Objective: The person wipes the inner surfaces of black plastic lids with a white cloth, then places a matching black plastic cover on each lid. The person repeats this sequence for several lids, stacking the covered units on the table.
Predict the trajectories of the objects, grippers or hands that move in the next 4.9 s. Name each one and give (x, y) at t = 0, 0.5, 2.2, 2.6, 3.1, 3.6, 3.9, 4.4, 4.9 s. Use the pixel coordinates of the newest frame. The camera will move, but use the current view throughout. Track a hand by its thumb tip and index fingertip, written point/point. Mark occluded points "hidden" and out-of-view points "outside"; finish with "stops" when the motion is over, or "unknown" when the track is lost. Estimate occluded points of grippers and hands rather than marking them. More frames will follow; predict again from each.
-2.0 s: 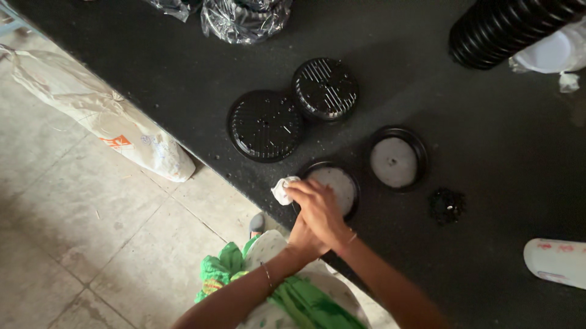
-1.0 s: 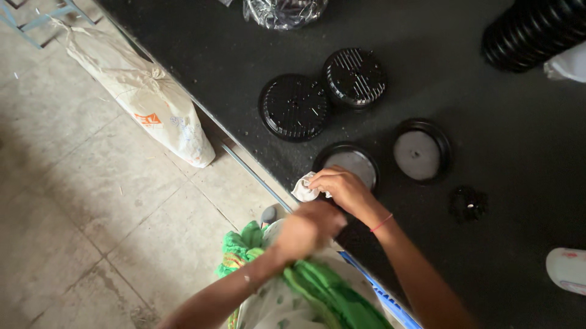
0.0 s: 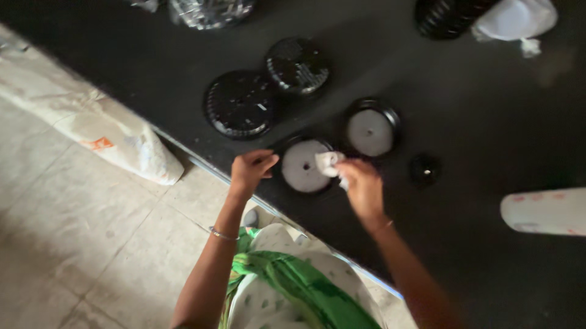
white cloth: (330, 164) (402, 209) (487, 212) outside (499, 155) (336, 174) (317, 135) (336, 186) (324, 124)
black lid with grey inside: (306, 165) (358, 204) (450, 231) stops
black lid with grey inside: (371, 131) (371, 131) (371, 131) (371, 131) (331, 146) (315, 154) stops
white plastic bottle: (546, 212) (546, 212) (535, 188) (553, 197) (551, 203) stops
left hand: (275, 157)/(272, 153) (322, 201)/(320, 187) (299, 184)/(302, 178) (357, 172)/(362, 153) (326, 183)/(329, 172) (339, 193)/(327, 166) (337, 192)/(328, 169) (338, 197)/(327, 170) (340, 196)/(343, 176)
right hand: (344, 173)/(338, 166) (415, 228)/(415, 216) (521, 194)/(517, 188) outside (516, 168)/(508, 159) (351, 185)/(342, 175) (334, 133)/(325, 132) (349, 200)/(344, 190) (331, 130)/(327, 122)

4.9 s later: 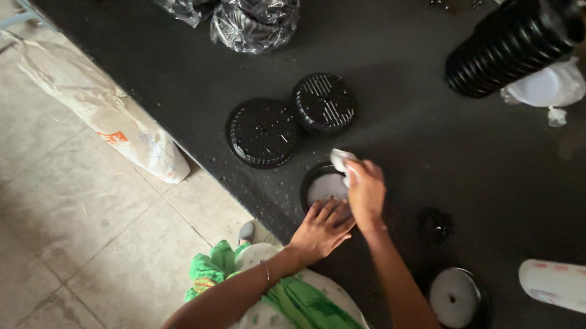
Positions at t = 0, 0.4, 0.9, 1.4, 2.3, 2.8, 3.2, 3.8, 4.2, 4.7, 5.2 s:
white cloth: (342, 163) (341, 154) (283, 197) (301, 209) (358, 193) (310, 227) (378, 256) (457, 290) (436, 291) (448, 304) (448, 304)
black lid with grey inside: (329, 190) (328, 189) (334, 192) (336, 191) (335, 198) (335, 198) (333, 199) (343, 210) (354, 205) (324, 201) (325, 201)
left hand: (346, 237)/(353, 217) (347, 238)/(353, 216) (340, 234)/(356, 217) (305, 177)/(309, 165) (328, 169)/(332, 156) (322, 167)/(329, 160) (319, 223)/(323, 206) (311, 240)/(325, 236) (322, 231)/(322, 226) (294, 190)/(294, 179) (296, 189)/(293, 179)
right hand: (349, 170)/(346, 161) (344, 168)/(343, 159) (307, 204)/(291, 198) (309, 202)/(300, 197) (381, 191)/(372, 188) (315, 242)/(313, 230) (375, 269)/(377, 259) (456, 300)/(461, 292) (434, 291)/(444, 282) (418, 222)/(422, 220) (412, 219)/(412, 215)

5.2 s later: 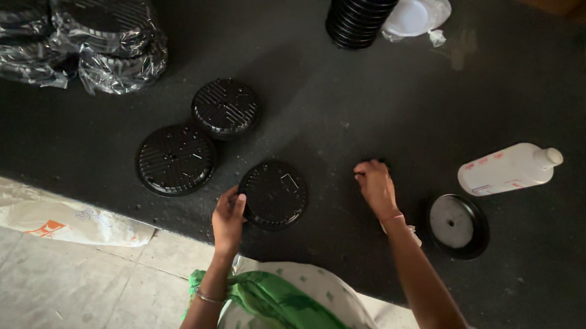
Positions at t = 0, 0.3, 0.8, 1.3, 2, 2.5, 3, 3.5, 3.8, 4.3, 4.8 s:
black lid with grey inside: (456, 225) (456, 225) (456, 225) (456, 225) (456, 225) (456, 225) (456, 225) (444, 221) (463, 217) (396, 193) (350, 190)
black lid with grey inside: (273, 195) (273, 194) (273, 195) (276, 193) (279, 193) (284, 202) (508, 230) (549, 247) stops
small black plastic piece: hidden (348, 173) (348, 172) (287, 189) hidden hidden hidden hidden hidden hidden hidden
left hand: (242, 196)/(238, 188) (244, 196)/(238, 188) (244, 196)/(238, 188) (252, 200)/(244, 185) (251, 205)/(247, 183) (246, 208)/(248, 187) (301, 217)/(301, 205) (271, 223)/(270, 213) (268, 228)/(267, 218) (289, 223)/(291, 215) (280, 226)/(282, 218)
right hand: (359, 175)/(357, 171) (348, 171)/(349, 169) (349, 176)/(350, 170) (292, 191)/(290, 183) (321, 193)/(322, 184) (326, 216)/(323, 202) (487, 262)/(494, 254) (458, 238)/(467, 229) (445, 235)/(447, 221) (437, 207)/(430, 202) (391, 193)/(378, 187)

